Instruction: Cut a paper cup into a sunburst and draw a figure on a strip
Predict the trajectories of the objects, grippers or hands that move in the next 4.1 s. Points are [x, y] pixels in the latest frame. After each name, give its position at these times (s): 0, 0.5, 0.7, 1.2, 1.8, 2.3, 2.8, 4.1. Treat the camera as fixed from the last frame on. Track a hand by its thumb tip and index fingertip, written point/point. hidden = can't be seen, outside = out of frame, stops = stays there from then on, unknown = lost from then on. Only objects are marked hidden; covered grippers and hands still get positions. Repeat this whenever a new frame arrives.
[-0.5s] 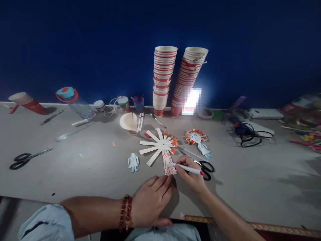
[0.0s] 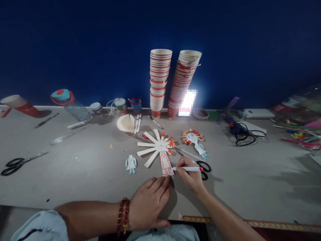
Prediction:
white marker with red end: [188, 169] [187, 167] [187, 167] [187, 166] [187, 165] [187, 166] [187, 164] [181, 160]
left hand: [172, 230]/[172, 186] [173, 230]/[171, 186] [173, 230]/[171, 186] [173, 230]/[171, 187] [172, 229]/[171, 187] [173, 232]/[170, 187] [165, 208]/[163, 174] [167, 212]/[166, 174]
right hand: [178, 166]/[180, 171] [177, 163]/[178, 168] [177, 162]/[178, 167] [177, 161]/[178, 165] [177, 162]/[178, 166] [177, 161]/[178, 164] [176, 161]/[178, 162] [171, 156]/[172, 159]

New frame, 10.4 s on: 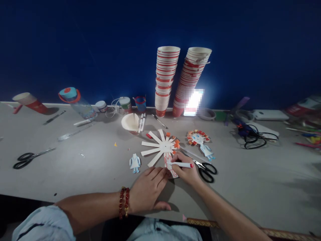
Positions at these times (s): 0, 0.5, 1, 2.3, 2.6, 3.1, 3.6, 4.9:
white marker with red end: [182, 164] [182, 165] [181, 164] [187, 161] stops
right hand: [174, 164]/[173, 165] [174, 165]/[174, 165] [174, 165]/[173, 165] [178, 159]/[178, 161] stops

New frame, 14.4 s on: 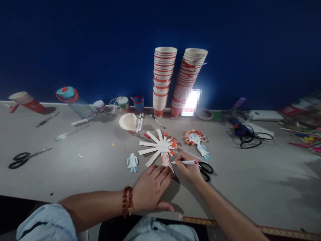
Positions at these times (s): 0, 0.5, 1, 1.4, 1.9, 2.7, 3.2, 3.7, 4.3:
white marker with red end: [185, 163] [190, 159] [184, 165] [182, 166] [188, 165] [185, 168] [194, 167] [195, 166] [185, 169]
left hand: [175, 217]/[174, 174] [177, 222]/[175, 186] [166, 191]/[160, 188] [162, 183]/[161, 178] [164, 178]/[167, 173] [165, 165]/[167, 163] [163, 163]/[164, 160] stops
right hand: [178, 161]/[179, 165] [182, 154]/[180, 154] [176, 162]/[173, 159] [175, 167]/[173, 162] [176, 162]/[178, 163] [174, 165]/[175, 165] [186, 160]/[182, 155] [187, 159]/[182, 154] [174, 166]/[172, 161]

